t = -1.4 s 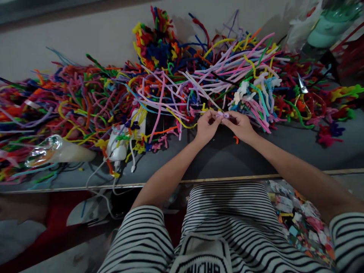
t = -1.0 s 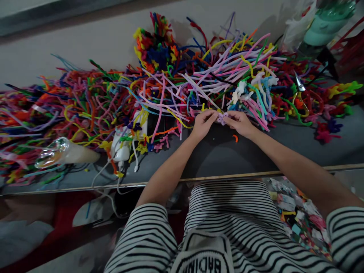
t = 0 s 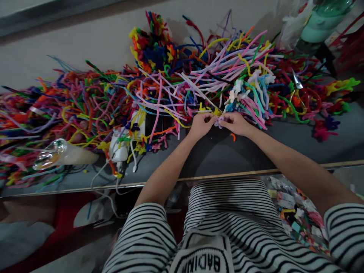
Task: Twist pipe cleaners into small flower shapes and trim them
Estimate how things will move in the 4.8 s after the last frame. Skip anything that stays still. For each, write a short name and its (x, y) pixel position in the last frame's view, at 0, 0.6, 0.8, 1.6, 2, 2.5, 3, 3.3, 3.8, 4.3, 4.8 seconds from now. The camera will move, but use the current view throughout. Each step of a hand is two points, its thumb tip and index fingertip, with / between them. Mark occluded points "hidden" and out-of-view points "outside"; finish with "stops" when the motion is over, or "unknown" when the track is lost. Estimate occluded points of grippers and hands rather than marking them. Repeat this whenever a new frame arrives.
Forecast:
left hand: (217, 116)/(215, 121) (221, 115)/(218, 116) (219, 114)/(218, 114) (219, 112)/(217, 117) (218, 117)/(213, 123) (222, 118)/(220, 122) (218, 122)/(222, 120) (218, 125)/(221, 123) (220, 119)/(218, 122) (221, 116)/(220, 120) (218, 123)/(222, 122)
right hand: (215, 124)/(219, 126) (220, 115)/(220, 121) (220, 115)/(219, 121) (218, 118)/(220, 121) (220, 122)/(225, 124) (219, 123)/(223, 124) (221, 129)/(222, 129) (222, 129)/(224, 130) (221, 123)/(227, 123) (219, 121)/(224, 122) (222, 127)/(224, 128)

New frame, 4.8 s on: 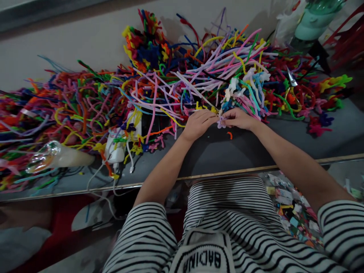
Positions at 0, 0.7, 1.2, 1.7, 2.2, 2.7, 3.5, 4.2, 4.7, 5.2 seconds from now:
lilac pipe cleaner flower: (221, 121) (220, 116) (218, 118) (218, 119) (219, 119) (219, 117) (218, 114) (221, 121) (219, 111) (217, 113)
left hand: (214, 121)/(218, 120) (216, 116)/(214, 121) (216, 113)/(214, 121) (217, 114)/(215, 121) (216, 113)/(215, 121) (216, 112)/(216, 117) (217, 113)/(216, 117) (223, 115)/(223, 119) (220, 110)/(220, 112) (219, 109)/(218, 115)
right hand: (218, 125)/(220, 126) (216, 121)/(224, 122) (215, 120)/(220, 122) (216, 121)/(220, 122) (215, 121)/(220, 122) (215, 119)/(222, 121) (222, 109)/(224, 118) (220, 113)/(219, 118) stops

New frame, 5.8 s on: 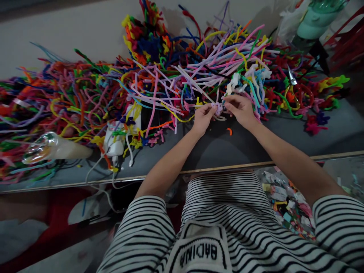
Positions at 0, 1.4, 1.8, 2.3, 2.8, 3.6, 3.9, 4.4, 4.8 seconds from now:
left hand: (219, 105)/(218, 109) (225, 111)/(224, 115) (224, 111)/(223, 113) (224, 111)/(220, 109) (222, 109)/(219, 109) (223, 113)/(221, 113) (223, 113)/(221, 114) (218, 108)/(215, 106) (219, 107)/(220, 109)
right hand: (224, 105)/(221, 100) (222, 113)/(221, 111) (222, 111)/(222, 112) (222, 108)/(220, 106) (220, 111)/(220, 109) (220, 113)/(219, 111) (220, 112)/(220, 112) (219, 112)/(218, 109) (221, 107)/(219, 103)

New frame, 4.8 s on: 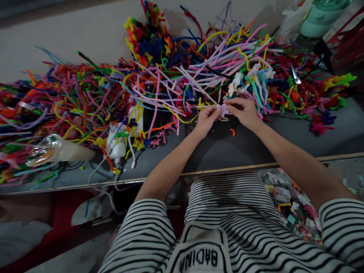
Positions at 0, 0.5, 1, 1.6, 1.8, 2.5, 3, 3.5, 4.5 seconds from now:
right hand: (224, 107)/(222, 103) (222, 111)/(222, 109) (220, 114)/(223, 114) (221, 111)/(222, 113) (221, 110)/(221, 113) (223, 107)/(224, 108) (222, 109)/(218, 107) (221, 111)/(221, 112) (221, 108)/(221, 107)

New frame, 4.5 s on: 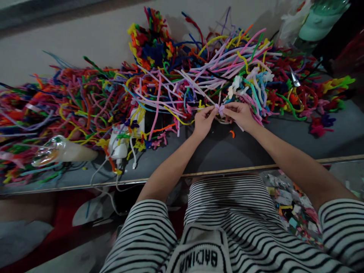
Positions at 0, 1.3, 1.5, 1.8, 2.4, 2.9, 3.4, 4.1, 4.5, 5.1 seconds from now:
left hand: (219, 108)/(218, 107) (223, 112)/(221, 112) (222, 111)/(223, 109) (221, 110)/(221, 113) (223, 114)/(221, 113) (223, 113)/(222, 111) (224, 112)/(222, 112) (222, 110)/(221, 111) stops

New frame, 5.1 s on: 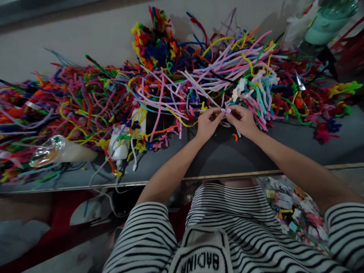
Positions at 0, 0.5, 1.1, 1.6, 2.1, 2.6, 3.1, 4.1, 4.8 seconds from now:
left hand: (225, 112)/(223, 112) (222, 111)/(223, 116) (225, 113)/(224, 112) (228, 118)/(225, 117) (223, 111)/(223, 109) (224, 113)/(223, 115) (230, 118)/(226, 110) stops
right hand: (225, 114)/(225, 112) (226, 113)/(224, 116) (226, 114)/(227, 113) (223, 119)/(231, 117) (225, 112)/(225, 112) (223, 116)/(224, 115) (223, 118)/(225, 116) (224, 116)/(224, 116) (223, 115)/(222, 112)

